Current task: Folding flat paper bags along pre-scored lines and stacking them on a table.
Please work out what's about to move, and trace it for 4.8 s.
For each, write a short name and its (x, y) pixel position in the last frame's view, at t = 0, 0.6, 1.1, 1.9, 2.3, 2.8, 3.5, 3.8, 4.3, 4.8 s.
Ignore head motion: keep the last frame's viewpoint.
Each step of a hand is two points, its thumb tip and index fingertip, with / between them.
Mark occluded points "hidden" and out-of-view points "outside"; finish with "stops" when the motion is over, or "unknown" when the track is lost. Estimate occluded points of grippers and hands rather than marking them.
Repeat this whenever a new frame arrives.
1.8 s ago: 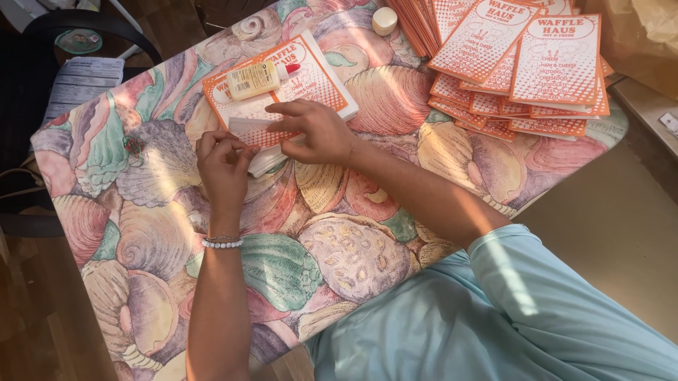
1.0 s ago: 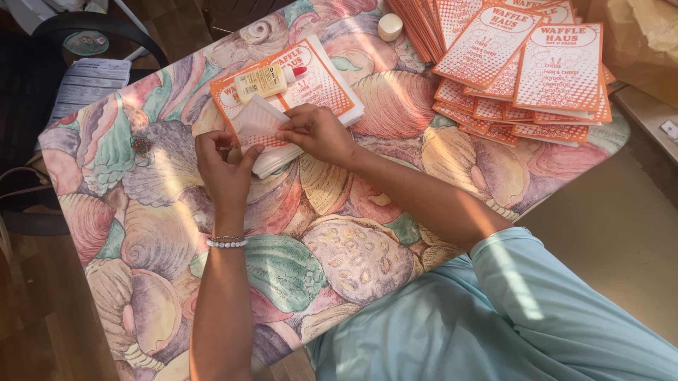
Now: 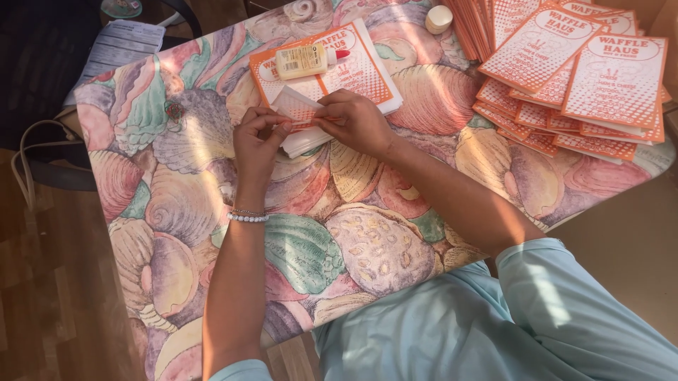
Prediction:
orange-and-white Waffle Haus paper bag sheets: (320, 87) (314, 86) (299, 27) (275, 131) (307, 149) (302, 143) (302, 149) (302, 146) (305, 140) (310, 145)
small glue bottle with red cap: (305, 61) (301, 62) (345, 84) (323, 67) (314, 60) stops
left hand: (300, 124)/(294, 120) (292, 116)/(286, 116) (242, 42)/(243, 56) (199, 137)/(199, 135) (244, 163)/(241, 160) (243, 168)/(246, 167) (242, 170)/(241, 162) (243, 171)/(244, 170) (246, 173)/(253, 176) (242, 176)/(247, 163)
right hand: (316, 121)/(312, 115) (309, 80)/(290, 40) (348, 85)/(342, 67) (325, 110)/(327, 84) (352, 134)/(362, 80) (355, 136)/(366, 85) (355, 140)/(371, 82) (353, 142)/(371, 81) (360, 136)/(358, 109) (359, 140)/(361, 118)

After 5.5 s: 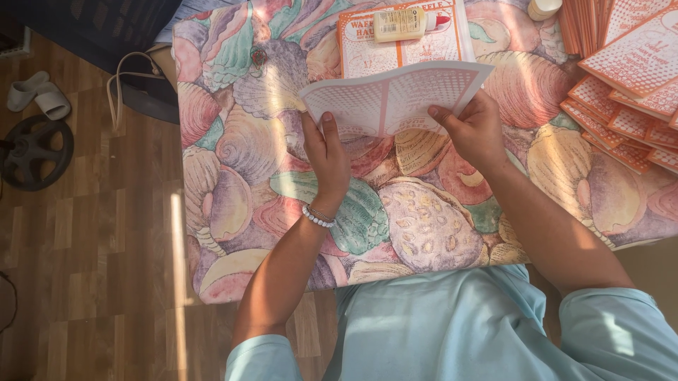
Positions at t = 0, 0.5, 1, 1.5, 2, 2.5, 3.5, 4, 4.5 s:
orange-and-white Waffle Haus paper bag sheets: (387, 102) (388, 95) (379, 97) (421, 166) (431, 192) stops
left hand: (321, 117)/(326, 103) (328, 115)/(327, 105) (327, 114)/(330, 110) (358, 174)/(358, 175) (370, 153)/(375, 148) (371, 159)/(373, 158) (370, 164)/(380, 165) (377, 164)/(372, 169) (374, 162)/(372, 164)
right hand: (431, 114)/(440, 94) (428, 104)/(471, 44) (368, 59)/(370, 40) (410, 91)/(409, 98) (407, 145)/(406, 142) (408, 145)/(409, 143) (420, 161)/(418, 158) (415, 160)/(422, 158) (417, 160)/(401, 156)

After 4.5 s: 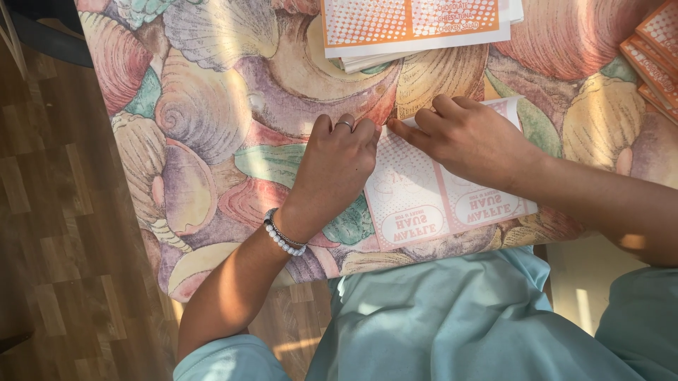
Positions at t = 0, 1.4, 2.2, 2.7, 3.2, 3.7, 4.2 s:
left hand: (370, 138)/(367, 139) (394, 160)/(401, 123) (395, 157)/(412, 122) (393, 159)/(410, 123) (393, 156)/(417, 118) (407, 149)/(428, 116) (413, 148)/(434, 112)
right hand: (426, 133)/(404, 126) (429, 123)/(436, 121) (455, 115)/(457, 118) (477, 111)/(480, 114) (476, 118)/(467, 113) (479, 115)/(472, 114) (497, 109)/(498, 111)

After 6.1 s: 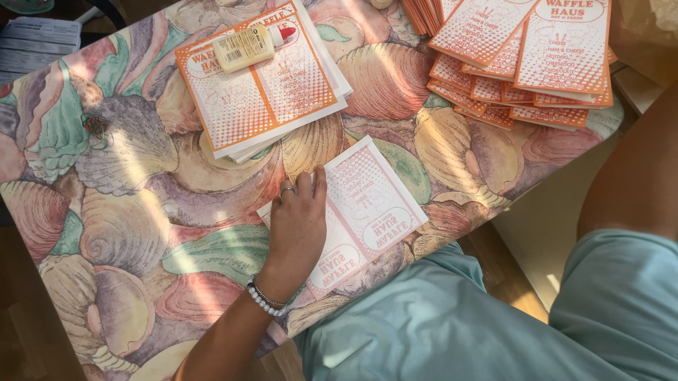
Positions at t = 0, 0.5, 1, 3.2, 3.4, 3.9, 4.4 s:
orange-and-white Waffle Haus paper bag sheets: (344, 220) (344, 219) (342, 217) (348, 214) (347, 213) (335, 150) (331, 153)
left hand: (311, 205)/(317, 170) (307, 203)/(316, 168) (286, 217)/(295, 184) (328, 190)/(314, 169) (329, 187)/(316, 177) (288, 172)/(285, 172) (287, 173)/(293, 173)

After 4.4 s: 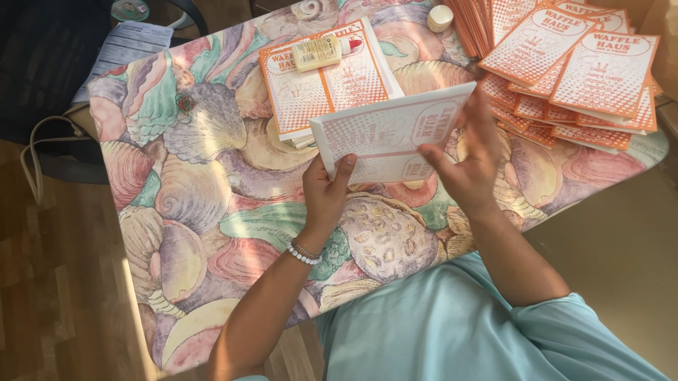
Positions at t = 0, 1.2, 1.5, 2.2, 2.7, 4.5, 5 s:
orange-and-white Waffle Haus paper bag sheets: (390, 140) (394, 201) (393, 199) (394, 197) (393, 199) (395, 204) (397, 204)
left hand: (347, 154)/(351, 157) (347, 188)/(339, 168) (347, 186)/(334, 165) (349, 187)/(330, 160) (348, 188)/(335, 161) (350, 190)/(355, 158) (350, 188)/(356, 157)
right hand: (418, 147)/(471, 89) (338, 156)/(335, 150) (338, 158)/(337, 152) (340, 159)/(337, 154) (349, 163)/(352, 163) unknown

